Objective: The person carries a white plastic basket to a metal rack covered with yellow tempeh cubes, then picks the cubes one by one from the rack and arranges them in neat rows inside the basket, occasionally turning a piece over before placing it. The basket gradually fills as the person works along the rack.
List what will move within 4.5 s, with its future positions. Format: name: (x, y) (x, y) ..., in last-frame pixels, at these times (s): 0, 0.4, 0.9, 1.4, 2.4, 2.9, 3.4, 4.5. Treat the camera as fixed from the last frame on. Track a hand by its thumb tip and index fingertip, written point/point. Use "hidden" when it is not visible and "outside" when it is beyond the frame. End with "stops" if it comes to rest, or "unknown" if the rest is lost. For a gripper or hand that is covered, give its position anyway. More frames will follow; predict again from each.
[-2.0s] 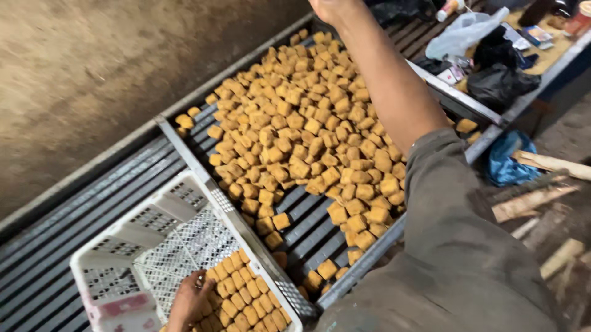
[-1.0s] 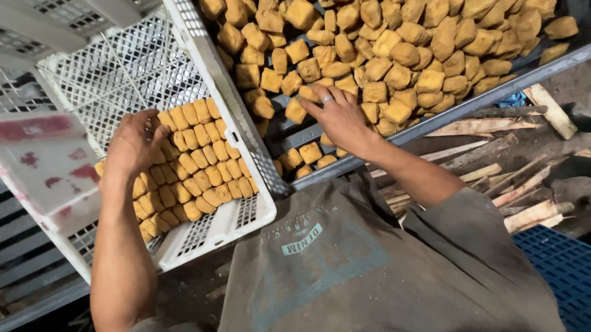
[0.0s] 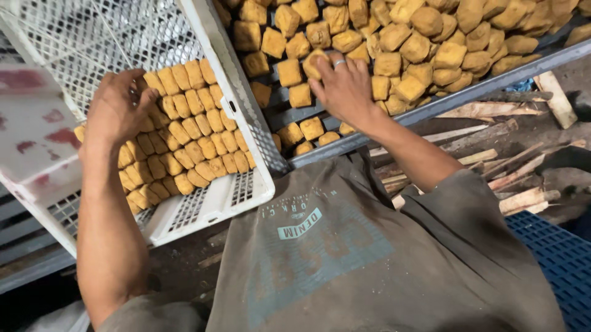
first stack of yellow tempeh cubes: (316, 65) (300, 97) (288, 74) (282, 85) (321, 5) (330, 3) (286, 19) outside
left hand: (153, 92)/(138, 72) (154, 93)/(140, 74) (154, 92)/(140, 73) (151, 93)/(137, 72) (152, 93)/(138, 73) (157, 96)/(137, 67) (152, 100)/(133, 74) (127, 81)/(111, 54)
right hand: (310, 77)/(318, 56) (306, 108)/(300, 93) (290, 89)/(290, 66) (282, 102)/(279, 85) (310, 34)/(319, 3) (318, 29)/outside (278, 46)/outside (235, 54)/outside

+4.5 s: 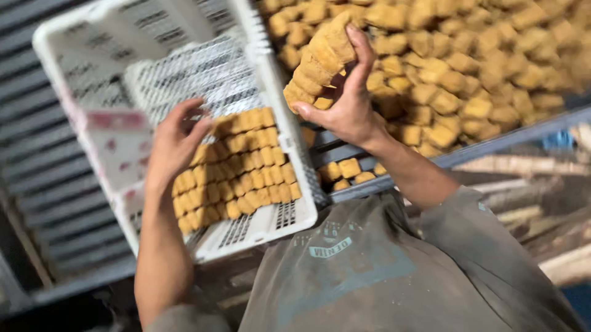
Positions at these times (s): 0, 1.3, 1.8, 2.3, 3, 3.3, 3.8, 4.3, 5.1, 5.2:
first stack of yellow tempeh cubes: (319, 63) (179, 108) (194, 125) (199, 125) (188, 136) stops
second stack of yellow tempeh cubes: hidden hidden hidden hidden (364, 138) (359, 143) (388, 95) (428, 82) (383, 90) (384, 94)
right hand: (297, 106)/(352, 38) (190, 132)/(143, 101) (204, 133)/(162, 132) (200, 135)/(179, 127) (358, 127)/(352, 116) (362, 154)/(354, 138) (384, 100)/(386, 84) (421, 94)/(432, 78) (376, 100)/(390, 86) (378, 107)/(388, 93)

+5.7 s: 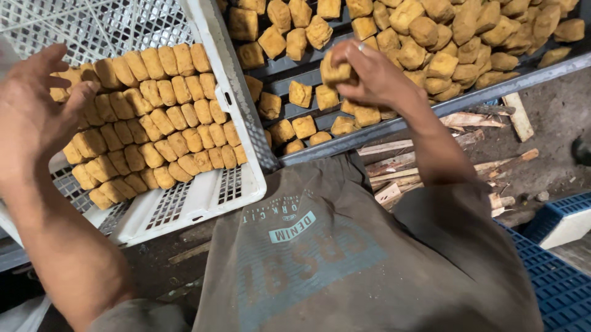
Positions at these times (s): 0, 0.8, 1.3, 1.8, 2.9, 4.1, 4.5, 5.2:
second stack of yellow tempeh cubes: (336, 70) (297, 86) (268, 91) (294, 41) (129, 21) (149, 31) stops
left hand: (91, 87)/(57, 49) (95, 89)/(63, 49) (92, 84)/(58, 43) (100, 84)/(73, 44) (121, 34)/(94, 5) unknown
right hand: (334, 87)/(334, 64) (297, 106)/(297, 80) (274, 117)/(270, 74) (290, 90)/outside (177, 32)/(103, 4) (305, 29)/(302, 8) (240, 2)/outside (268, 38)/(251, 3)

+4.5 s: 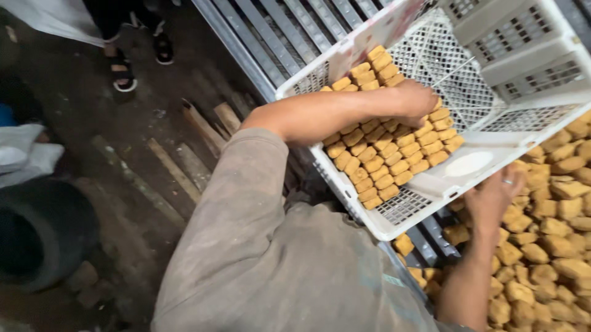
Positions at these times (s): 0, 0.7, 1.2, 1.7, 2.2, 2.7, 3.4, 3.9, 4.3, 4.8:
third stack of yellow tempeh cubes: hidden hidden (458, 227) (469, 265) (441, 256) (418, 235) (483, 252) (469, 229) (496, 230) (496, 228)
left hand: (421, 124)/(426, 107) (413, 123)/(419, 107) (389, 123)/(406, 100) (385, 122)/(407, 99) (383, 121)/(403, 98) (384, 122)/(408, 99) (384, 121)/(407, 97) (384, 122)/(408, 98) (384, 123)/(407, 99) (384, 123)/(402, 101)
right hand: (463, 174)/(488, 155) (445, 199)/(465, 182) (455, 226)/(468, 226) (455, 261)/(479, 271) (428, 252)/(447, 255) (407, 238)/(424, 234) (466, 247)/(502, 256) (447, 221)/(487, 234) (479, 221)/(528, 239) (481, 223)/(522, 233)

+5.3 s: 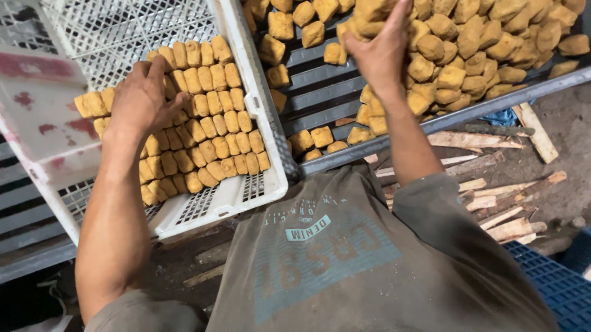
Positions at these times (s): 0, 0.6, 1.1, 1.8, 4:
third stack of yellow tempeh cubes: (368, 17) (348, 25) outside (66, 70) hidden
left hand: (185, 96)/(161, 63) (188, 94)/(163, 62) (206, 86)/(170, 57) (228, 75)/(199, 69) (402, 295)/(396, 279)
right hand: (347, 29)/outside (326, 42)/outside (222, 43)/outside (136, 68)/(58, 57) unknown

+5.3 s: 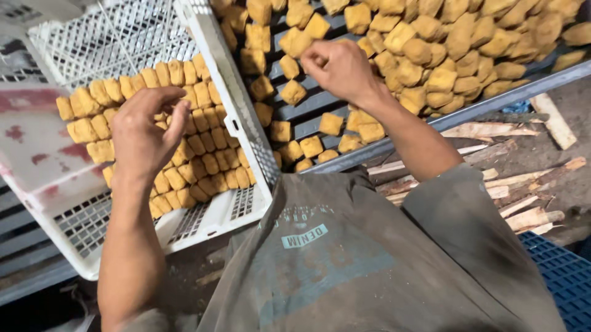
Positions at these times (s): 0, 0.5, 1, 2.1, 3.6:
fourth stack of yellow tempeh cubes: hidden hidden hidden (315, 33) (297, 83)
left hand: (188, 100)/(182, 95) (187, 90)/(184, 77) (190, 85)/(185, 72) (197, 105)/(190, 92) (195, 102)/(187, 87)
right hand: (314, 47)/(316, 42) (322, 10)/outside unknown

